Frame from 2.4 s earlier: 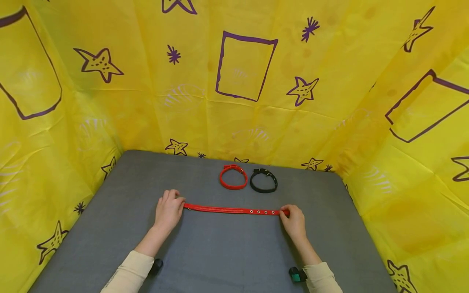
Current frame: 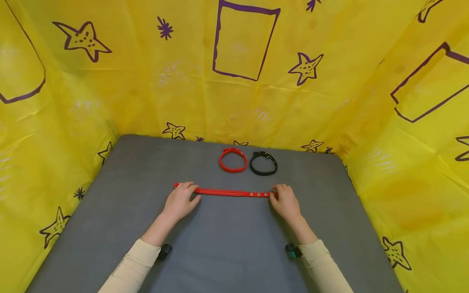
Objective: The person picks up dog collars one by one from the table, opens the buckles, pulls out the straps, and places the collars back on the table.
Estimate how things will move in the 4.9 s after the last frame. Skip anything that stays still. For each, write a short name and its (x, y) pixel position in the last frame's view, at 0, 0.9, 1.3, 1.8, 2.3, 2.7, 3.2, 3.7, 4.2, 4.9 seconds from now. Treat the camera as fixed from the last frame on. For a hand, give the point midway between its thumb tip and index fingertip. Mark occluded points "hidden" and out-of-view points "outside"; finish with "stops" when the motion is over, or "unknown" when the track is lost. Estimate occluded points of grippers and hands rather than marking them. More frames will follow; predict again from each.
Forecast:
red dog collar: (233, 170) (233, 170) (233, 170) (234, 171) (234, 171) (234, 173) (233, 175) (235, 180) (234, 184) (234, 197)
left hand: (196, 193) (213, 177) (215, 169) (218, 164) (219, 162) (218, 163) (217, 166) (217, 169) (216, 171) (218, 182)
right hand: (271, 193) (251, 181) (247, 175) (245, 171) (243, 169) (243, 169) (244, 170) (244, 175) (244, 178) (242, 191)

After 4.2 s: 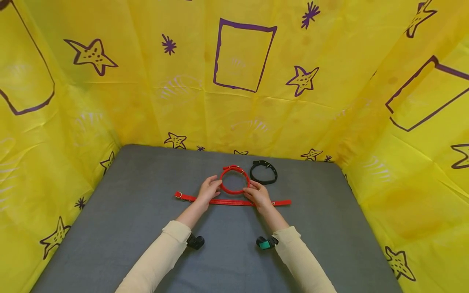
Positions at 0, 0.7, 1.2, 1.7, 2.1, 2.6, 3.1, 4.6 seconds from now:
red dog collar: (234, 192) (234, 205) (234, 211) (234, 216) (235, 222) (234, 226) stops
left hand: (216, 179) (219, 190) (219, 196) (219, 201) (220, 208) (218, 212) (217, 213) (226, 212)
right hand: (244, 186) (243, 199) (242, 204) (243, 201) (241, 202) (240, 206) (238, 209) (234, 209)

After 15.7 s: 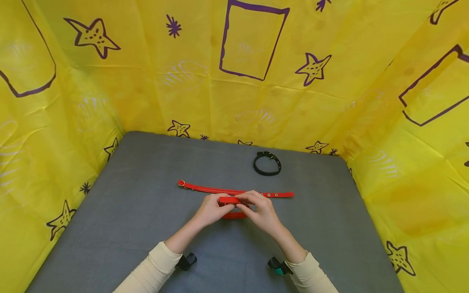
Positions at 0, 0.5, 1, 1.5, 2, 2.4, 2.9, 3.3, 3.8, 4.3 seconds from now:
left hand: (231, 206) (232, 208) (232, 206) (230, 203) (230, 204) (228, 203) (223, 201) stops

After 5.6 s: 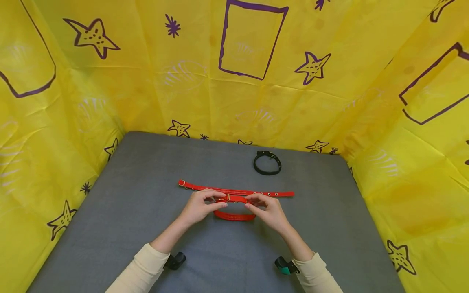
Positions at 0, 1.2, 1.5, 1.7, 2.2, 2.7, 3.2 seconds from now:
left hand: (222, 202) (208, 196) (204, 195) (200, 196) (196, 195) (189, 196) (189, 198)
right hand: (243, 205) (255, 198) (258, 196) (260, 196) (268, 196) (274, 202) (278, 206)

